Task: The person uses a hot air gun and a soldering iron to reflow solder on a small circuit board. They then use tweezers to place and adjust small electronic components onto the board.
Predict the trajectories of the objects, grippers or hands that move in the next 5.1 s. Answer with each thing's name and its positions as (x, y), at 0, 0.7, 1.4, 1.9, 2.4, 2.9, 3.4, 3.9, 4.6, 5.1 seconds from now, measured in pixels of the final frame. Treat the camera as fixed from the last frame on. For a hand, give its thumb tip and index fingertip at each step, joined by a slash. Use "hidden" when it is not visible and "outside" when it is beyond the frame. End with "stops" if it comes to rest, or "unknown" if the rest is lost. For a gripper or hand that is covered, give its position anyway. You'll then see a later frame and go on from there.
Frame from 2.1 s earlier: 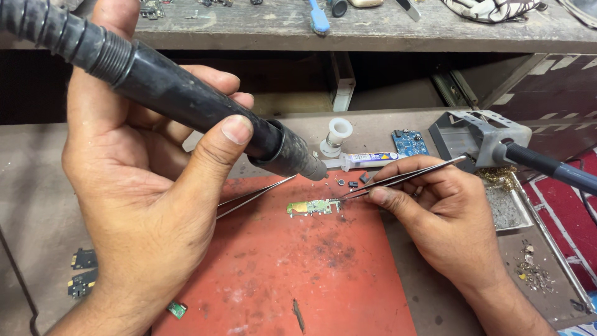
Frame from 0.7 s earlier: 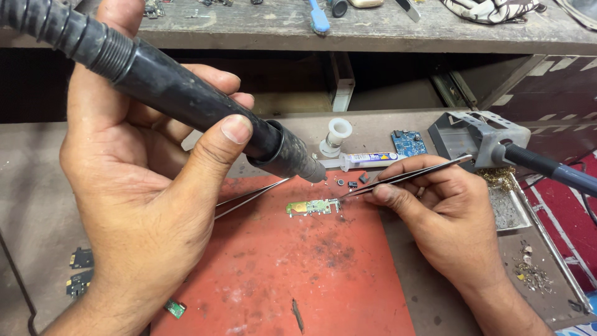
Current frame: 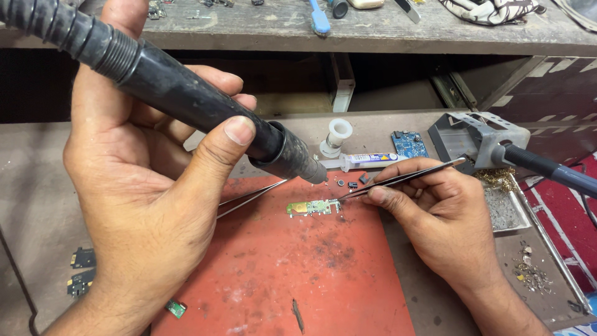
black hot air gun: (194, 103) (194, 103) (196, 104) (196, 104) (196, 105) (192, 103) (190, 102) (188, 101) (182, 105) (188, 108)
dark metal tweezers: (403, 178) (403, 178) (404, 178) (401, 179) (415, 171) (411, 173) (409, 173) (404, 179) (407, 177) (401, 180)
left hand: (247, 123)/(133, 5) (246, 124)/(136, 8) (246, 128)/(135, 10) (246, 127)/(136, 10) (245, 127)/(140, 11) (242, 124)/(135, 8) (240, 123)/(129, 7) (239, 119)/(122, 1) (235, 121)/(117, 1) (236, 125)/(129, 6)
right hand: (378, 192)/(376, 180) (378, 192)/(378, 180) (378, 192)/(377, 181) (377, 192)/(375, 180) (389, 185)/(390, 169) (384, 188)/(386, 171) (382, 186)/(384, 171) (376, 191)/(378, 178) (381, 190)/(383, 177) (376, 192)/(375, 178)

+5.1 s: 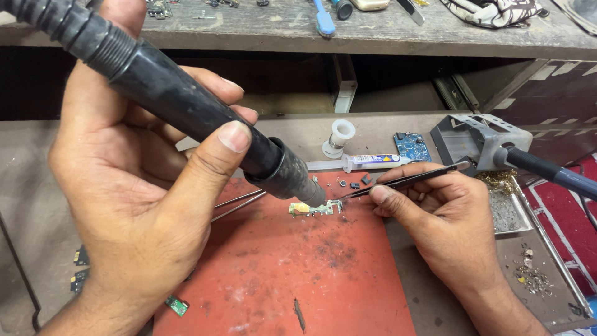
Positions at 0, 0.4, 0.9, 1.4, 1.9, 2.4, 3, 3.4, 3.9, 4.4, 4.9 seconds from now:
black hot air gun: (191, 107) (194, 107) (185, 104) (183, 103) (185, 104) (188, 105) (201, 111) (220, 120) (229, 128) stops
left hand: (240, 125)/(134, 4) (245, 128)/(141, 4) (236, 119)/outside (234, 121)/(128, 1) (236, 124)/(129, 1) (237, 124)/(130, 1) (249, 127)/(137, 5) (266, 139)/(159, 15) (266, 146)/(168, 17) (268, 148)/(162, 20) (265, 144)/(165, 19)

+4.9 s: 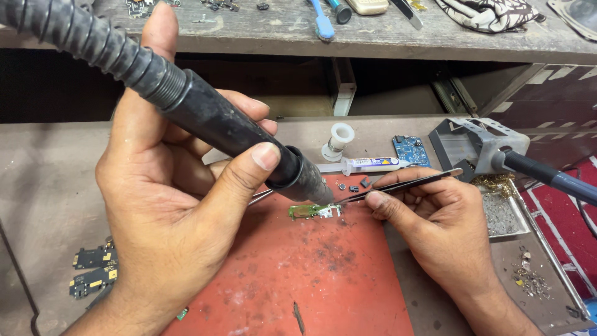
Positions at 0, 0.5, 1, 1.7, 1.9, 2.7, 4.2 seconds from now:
black hot air gun: (228, 128) (223, 125) (228, 127) (229, 127) (226, 125) (231, 128) (138, 92)
dark metal tweezers: (399, 187) (399, 187) (399, 187) (399, 187) (399, 187) (399, 187) (432, 174)
left hand: (265, 146)/(168, 23) (263, 142)/(165, 19) (264, 143)/(166, 21) (265, 145)/(167, 23) (263, 144)/(166, 21) (266, 146)/(173, 25) (184, 96)/(76, 42)
right hand: (375, 198)/(375, 186) (374, 198)/(376, 186) (373, 199)/(374, 185) (374, 198)/(375, 186) (374, 198)/(375, 186) (375, 198)/(376, 186) (406, 184)/(407, 170)

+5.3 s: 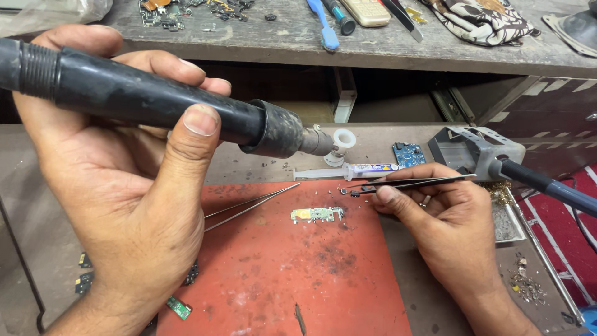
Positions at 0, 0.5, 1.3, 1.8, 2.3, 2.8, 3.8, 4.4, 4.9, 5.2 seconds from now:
black hot air gun: (163, 103) (168, 103) (140, 100) (170, 113) (168, 112) (162, 111) (167, 114) (170, 115) (176, 118) (176, 118)
dark metal tweezers: (410, 183) (406, 185) (396, 198) (391, 198) (390, 198) (395, 196) (394, 195) (389, 195) (381, 195) (381, 197)
tiny round metal component: (343, 191) (345, 191) (329, 208) (326, 209) stops
left hand: (210, 115)/(113, 64) (217, 114)/(118, 61) (193, 110)/(99, 23) (215, 129)/(145, 40) (215, 129)/(141, 39) (212, 127)/(137, 40) (214, 129)/(140, 41) (217, 131)/(144, 42) (222, 138)/(153, 44) (221, 137)/(151, 45)
right hand: (388, 192)/(388, 178) (380, 194)/(382, 181) (370, 211)/(371, 194) (366, 211)/(365, 195) (365, 213)/(365, 195) (370, 208)/(370, 193) (368, 206)/(367, 190) (366, 205)/(365, 192) (358, 206)/(357, 196) (357, 207)/(357, 196)

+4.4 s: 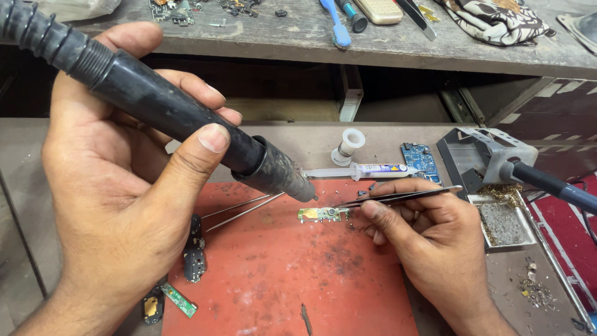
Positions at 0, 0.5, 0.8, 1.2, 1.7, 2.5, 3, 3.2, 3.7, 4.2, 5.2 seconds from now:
black hot air gun: (175, 112) (182, 115) (181, 116) (183, 117) (183, 116) (183, 114) (183, 115) (183, 115) (195, 123) (199, 124) (219, 126)
left hand: (223, 129)/(150, 37) (228, 136)/(159, 39) (227, 136)/(157, 40) (228, 135)/(160, 41) (227, 137)/(159, 40) (228, 135)/(160, 40) (228, 134)/(159, 39) (228, 135)/(159, 41) (234, 140)/(172, 47) (239, 144)/(179, 51) (254, 147)/(169, 27)

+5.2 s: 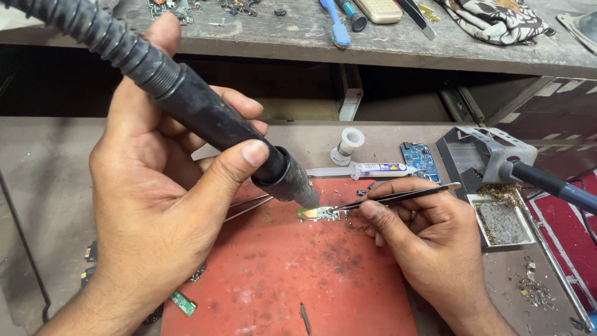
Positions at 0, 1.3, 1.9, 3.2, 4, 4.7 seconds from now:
left hand: (255, 146)/(171, 25) (252, 143)/(160, 22) (252, 143)/(157, 22) (252, 144)/(161, 27) stops

